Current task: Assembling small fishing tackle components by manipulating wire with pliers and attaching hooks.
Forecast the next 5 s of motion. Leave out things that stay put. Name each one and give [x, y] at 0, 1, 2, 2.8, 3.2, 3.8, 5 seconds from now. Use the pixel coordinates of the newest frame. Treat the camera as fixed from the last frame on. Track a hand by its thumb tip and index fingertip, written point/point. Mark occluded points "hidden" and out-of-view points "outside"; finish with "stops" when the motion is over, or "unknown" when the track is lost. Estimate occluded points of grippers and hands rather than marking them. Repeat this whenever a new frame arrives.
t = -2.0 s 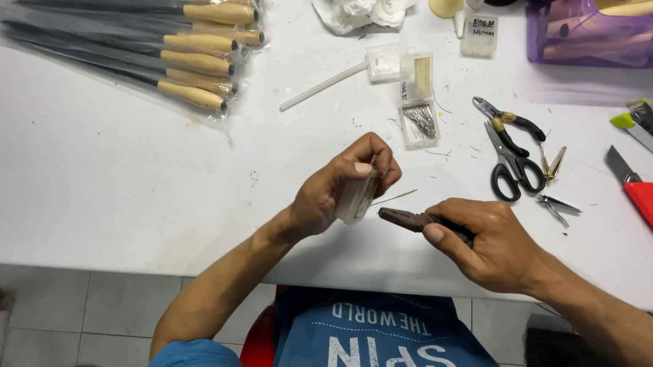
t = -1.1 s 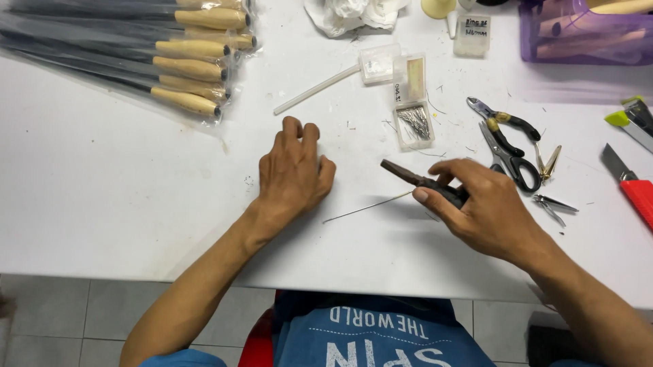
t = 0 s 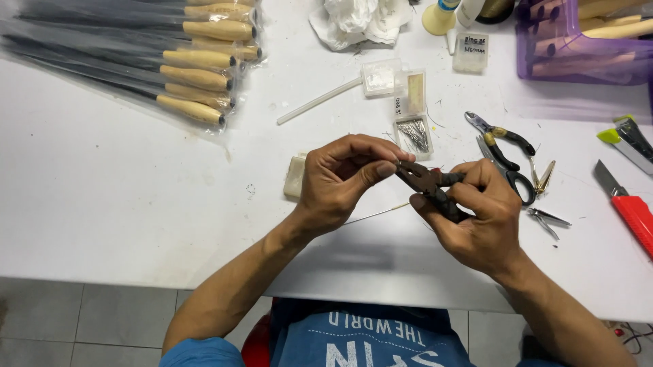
black-handled combination pliers: [437, 190] [440, 195] [428, 191] [418, 179] stops
thin wire with pale tip: [367, 216] [367, 216] [367, 216] [387, 216] [376, 215] [361, 187] [432, 164]
left hand: [396, 161]/[398, 153] [390, 180]/[394, 176] [339, 136]/[345, 136] [377, 218]/[375, 212] [376, 217]/[372, 217] [389, 174]/[396, 170] [402, 185]/[423, 168]
right hand: [418, 198]/[446, 215] [421, 197]/[460, 215] [422, 207]/[452, 203] [431, 155]/[430, 148] [414, 138]/[416, 134] [431, 123]/[429, 123] [430, 174]/[450, 182]

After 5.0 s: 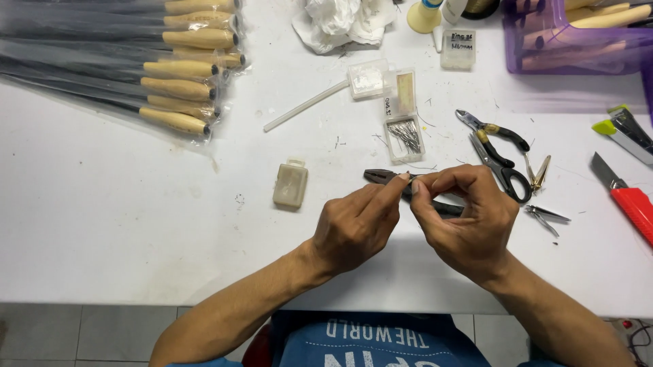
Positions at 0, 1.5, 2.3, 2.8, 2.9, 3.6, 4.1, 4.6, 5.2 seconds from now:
black-handled combination pliers: [410, 190] [410, 190] [410, 190] [410, 190] [410, 190] [412, 191] [420, 196] [464, 206] [447, 223]
thin wire with pale tip: [402, 187] [393, 196] hidden hidden hidden hidden hidden [366, 193] hidden
left hand: [391, 193]/[411, 176] [394, 198]/[404, 185] [393, 201]/[414, 187] [396, 205]/[415, 192] [397, 206]/[415, 193] [357, 172]/[362, 156] [357, 179]/[367, 163] [367, 193]/[369, 182] [377, 212]/[379, 207]
right hand: [419, 180]/[440, 189] [432, 198]/[415, 172] [414, 195]/[403, 189] [418, 196]/[405, 198] [417, 196]/[407, 198] [405, 207]/[411, 174] [418, 208]/[428, 182] [446, 212]/[485, 223] [429, 239]/[453, 243]

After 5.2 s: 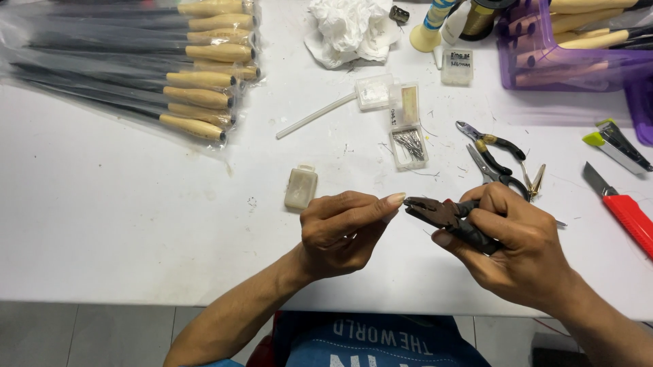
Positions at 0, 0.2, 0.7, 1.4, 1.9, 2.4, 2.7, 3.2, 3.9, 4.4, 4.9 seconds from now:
black-handled combination pliers: [454, 219] [454, 221] [464, 216] [453, 222] [453, 223] [454, 217] [449, 225] [447, 226] [452, 203] [453, 211] [414, 237]
small translucent beige plastic case: [301, 189] [301, 189] [301, 189] [301, 189] [301, 189] [301, 189] [301, 189] [301, 189] [301, 189] [321, 199] [353, 216]
thin wire with pale tip: hidden hidden hidden hidden hidden hidden hidden hidden [384, 206] [368, 218] [368, 218]
left hand: [390, 206]/[395, 198] [390, 206]/[398, 198] [388, 197]/[405, 196] [389, 203]/[396, 203] [391, 201]/[394, 201] [389, 199]/[393, 197] [389, 199]/[395, 200] [391, 199]/[398, 199] [390, 205]/[398, 196] [336, 186]/[305, 169] [364, 192]/[380, 190]
right hand: [438, 234]/[461, 238] [435, 238]/[455, 234] [467, 210]/[507, 238] [451, 217]/[491, 247] [434, 230]/[482, 245] [456, 209]/[487, 239] [434, 243]/[441, 237] [424, 241]/[445, 234] [456, 209]/[442, 211] [453, 214]/[448, 219] [409, 237]/[411, 247]

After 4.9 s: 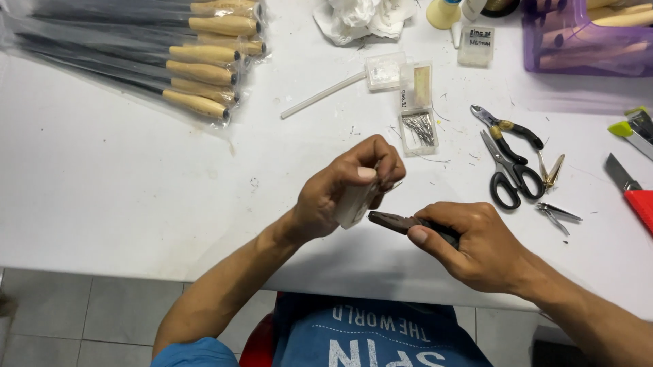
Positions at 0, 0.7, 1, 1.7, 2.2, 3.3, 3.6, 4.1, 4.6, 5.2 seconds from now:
black-handled combination pliers: [416, 226] [420, 204] [440, 178] [438, 185] [449, 178] [451, 183] [443, 177] [438, 179] [431, 173] [432, 171]
small translucent beige plastic case: [354, 202] hidden hidden [305, 160] stops
left hand: [366, 176]/[384, 175] [373, 158]/[362, 148] [335, 150]/[315, 123] [400, 161]/[409, 151] [395, 171]/[396, 162] [390, 168]/[394, 156] [344, 124]/[348, 128] [343, 129]/[347, 130] [390, 193]/[386, 179] [392, 199]/[387, 198]
right hand: [413, 226]/[414, 236] [409, 203]/[417, 218] [428, 190]/[457, 171] [422, 205]/[447, 227] [434, 177]/[472, 210] [434, 192]/[467, 206] [437, 192]/[464, 200] [432, 196]/[457, 196] [434, 191]/[448, 184] [427, 135]/[433, 131]

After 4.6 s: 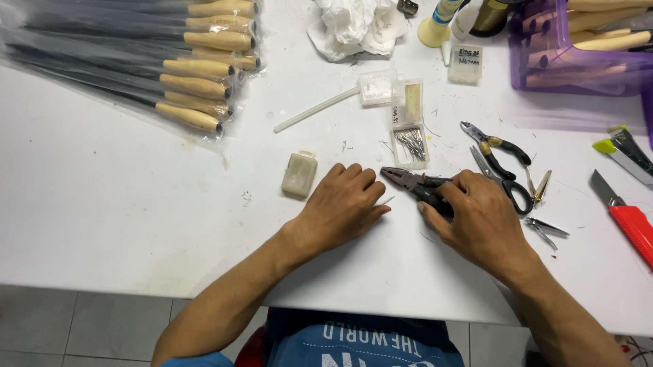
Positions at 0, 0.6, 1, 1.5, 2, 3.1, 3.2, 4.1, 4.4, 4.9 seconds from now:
thin wire with pale tip: [386, 202] [392, 215] [388, 200] [384, 199] [376, 197] [392, 199] [393, 199] [400, 198] [405, 192] [406, 197]
left hand: [383, 207]/[379, 193] [385, 212]/[380, 211] [392, 198]/[385, 196] [392, 198]/[391, 196] [388, 186]/[395, 180] [397, 192]/[411, 177] [398, 193]/[413, 177] [404, 200]/[417, 185] [397, 203]/[411, 185] [405, 207]/[415, 188]
right hand: [426, 205]/[440, 198] [419, 150]/[425, 146] [409, 146]/[416, 147] [420, 143]/[421, 145] [439, 143]/[434, 143] [425, 186]/[445, 200] [422, 188]/[440, 204] [426, 196]/[445, 199] [439, 186]/[449, 181] [439, 187]/[425, 178]

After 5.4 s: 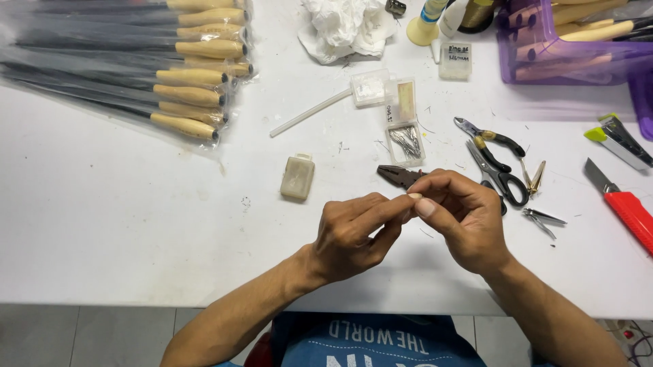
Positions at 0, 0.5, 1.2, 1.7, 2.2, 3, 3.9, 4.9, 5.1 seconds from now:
black-handled combination pliers: [413, 179] [413, 179] [419, 188] [433, 185] [460, 219] [457, 223] [452, 233] [449, 236] [449, 237]
thin wire with pale tip: hidden hidden hidden hidden [393, 200] hidden [366, 187] [373, 187] [373, 188]
left hand: [401, 209]/[423, 198] [396, 207]/[417, 194] [378, 185]/[391, 169] [377, 187]/[387, 169] [383, 208]/[388, 197] [383, 210]/[398, 204] [388, 209]/[396, 211] stops
right hand: [417, 203]/[409, 193] [418, 197]/[409, 198] [411, 202]/[420, 170] [431, 198]/[440, 177] [443, 232]/[478, 234] [455, 214]/[490, 239] [436, 240]/[478, 250] [432, 254]/[448, 255] [432, 255]/[446, 253]

